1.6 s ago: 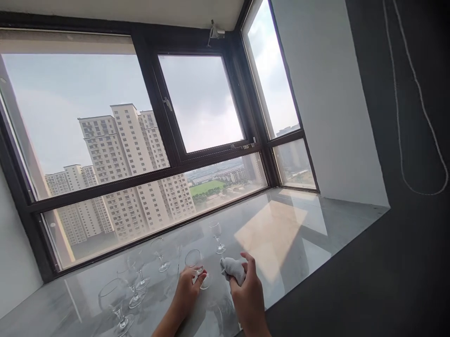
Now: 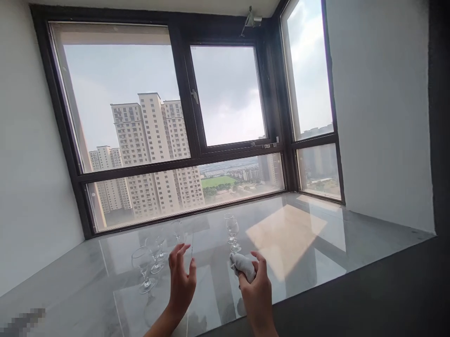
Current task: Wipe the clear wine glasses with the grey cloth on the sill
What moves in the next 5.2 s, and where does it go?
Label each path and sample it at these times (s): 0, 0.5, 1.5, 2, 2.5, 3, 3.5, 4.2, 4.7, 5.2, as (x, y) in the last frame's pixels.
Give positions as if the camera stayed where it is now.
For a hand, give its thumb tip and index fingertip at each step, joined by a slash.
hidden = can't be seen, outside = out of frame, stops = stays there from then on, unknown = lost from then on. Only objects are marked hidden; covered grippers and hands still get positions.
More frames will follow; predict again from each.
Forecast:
grey cloth: (243, 266) (235, 265) (223, 261) (216, 258) (206, 236) (206, 246) (208, 243) (232, 240) (228, 238) (211, 242)
clear wine glass: (143, 267) (142, 264) (206, 257) (199, 257) (197, 247) (197, 244) (206, 247) hidden hidden (238, 248)
left hand: (191, 257)/(190, 247) (153, 265)/(146, 264) (203, 267)/(204, 254) (197, 266)/(197, 252) (190, 264)/(189, 250) (193, 256)/(192, 246) (203, 262)/(206, 256) unknown
right hand: (242, 269)/(249, 253) (236, 269)/(243, 252) (224, 265)/(230, 249) (215, 260)/(223, 245) (208, 240)/(213, 226) (207, 251)/(212, 236) (211, 249)/(215, 229) (232, 245)/(242, 235) (228, 245)/(238, 232) (213, 249)/(221, 233)

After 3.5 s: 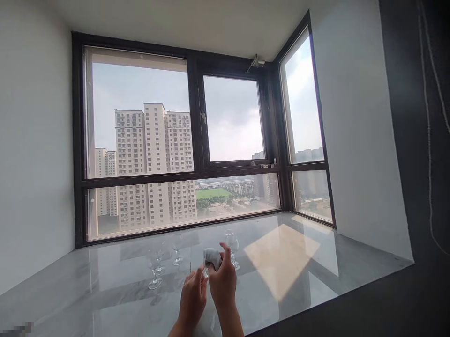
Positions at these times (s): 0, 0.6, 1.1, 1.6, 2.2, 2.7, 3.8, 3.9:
grey cloth: (212, 258) (236, 256) (232, 255) (216, 257) (200, 270) (198, 272) (208, 289) (214, 294)
clear wine glass: (207, 263) hidden hidden (238, 265) stops
clear wine glass: (153, 268) (153, 268) (153, 268) (153, 268) (158, 262) (191, 274) (201, 283) (202, 285)
right hand: (215, 264)/(219, 244) (236, 261)/(245, 252) (232, 262)/(241, 249) (218, 265)/(226, 249) (203, 274)/(208, 257) (203, 279)/(203, 257) (213, 297)/(216, 275) (217, 299)/(221, 278)

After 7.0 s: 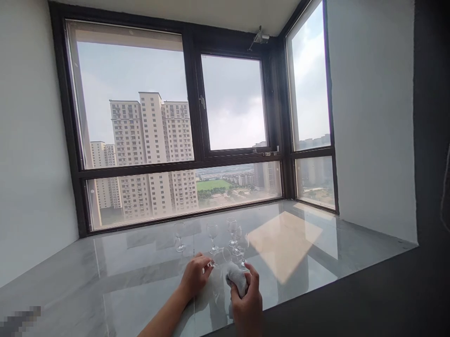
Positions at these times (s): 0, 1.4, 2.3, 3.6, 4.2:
clear wine glass: (220, 262) (217, 257) (214, 249) stops
clear wine glass: (179, 239) (179, 239) (179, 239) (183, 228) (226, 258)
left hand: (211, 266)/(214, 270) (214, 275)/(219, 266) (198, 251)/(200, 259) (183, 238)/(184, 238) (212, 259)/(217, 261)

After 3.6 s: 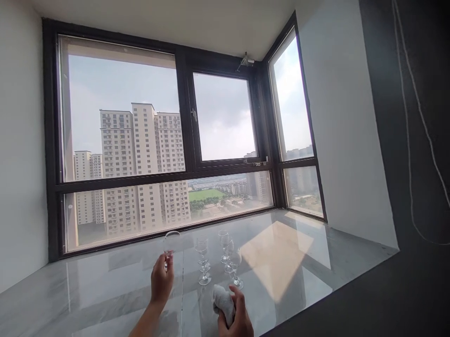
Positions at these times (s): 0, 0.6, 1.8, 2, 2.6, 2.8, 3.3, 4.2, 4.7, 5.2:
grey cloth: (224, 302) (226, 302) (234, 297) (234, 296) (234, 296) (233, 297) (231, 299) stops
clear wine glass: (204, 268) (204, 268) (204, 268) (204, 268) (204, 268) (204, 268) (204, 268) (193, 263) (165, 261) (154, 264)
clear wine glass: (171, 245) (218, 278) (217, 286) (217, 287) (207, 280) (205, 279) (205, 278) (191, 272) (161, 268) (149, 273)
left hand: (171, 257)/(172, 256) (202, 280)/(207, 283) (208, 284)/(209, 290) (209, 281)/(208, 291) (211, 283)/(207, 294) (210, 284)/(207, 293) (210, 295)/(211, 279) (197, 288)/(200, 277) (166, 284)/(167, 287) (155, 285)/(155, 284)

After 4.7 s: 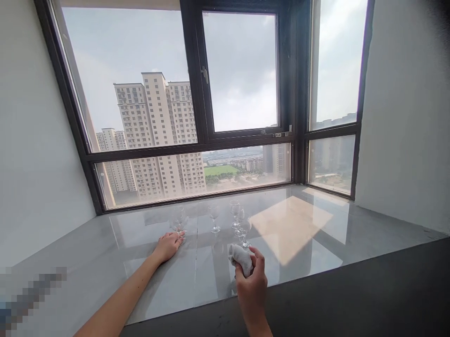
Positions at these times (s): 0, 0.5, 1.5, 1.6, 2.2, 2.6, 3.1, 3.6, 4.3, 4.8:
grey cloth: (240, 258) (239, 258) (238, 257) (237, 257) (240, 258) (239, 259) (238, 255) (254, 255) stops
clear wine glass: (243, 231) (243, 231) (243, 231) (243, 231) (243, 231) (243, 231) (243, 231) (245, 229) (201, 225) (189, 219)
clear wine glass: (214, 217) (214, 217) (214, 217) (214, 217) (200, 230) (158, 237) stops
clear wine glass: (181, 221) (172, 222) stops
clear wine glass: (177, 227) (168, 229) stops
left hand: (182, 238)/(184, 240) (174, 238)/(174, 237) (181, 239)/(179, 248) (198, 241)/(198, 243) (207, 251)/(207, 245) (166, 260)/(166, 251) (176, 258)/(176, 263) (242, 257)/(252, 253) (202, 250)/(209, 242) (191, 234)/(193, 232)
right hand: (239, 261)/(249, 249) (238, 261)/(247, 248) (237, 261)/(245, 248) (238, 261)/(245, 248) (240, 262)/(247, 248) (240, 261)/(246, 248) (240, 259)/(245, 246) (251, 256)/(264, 249) stops

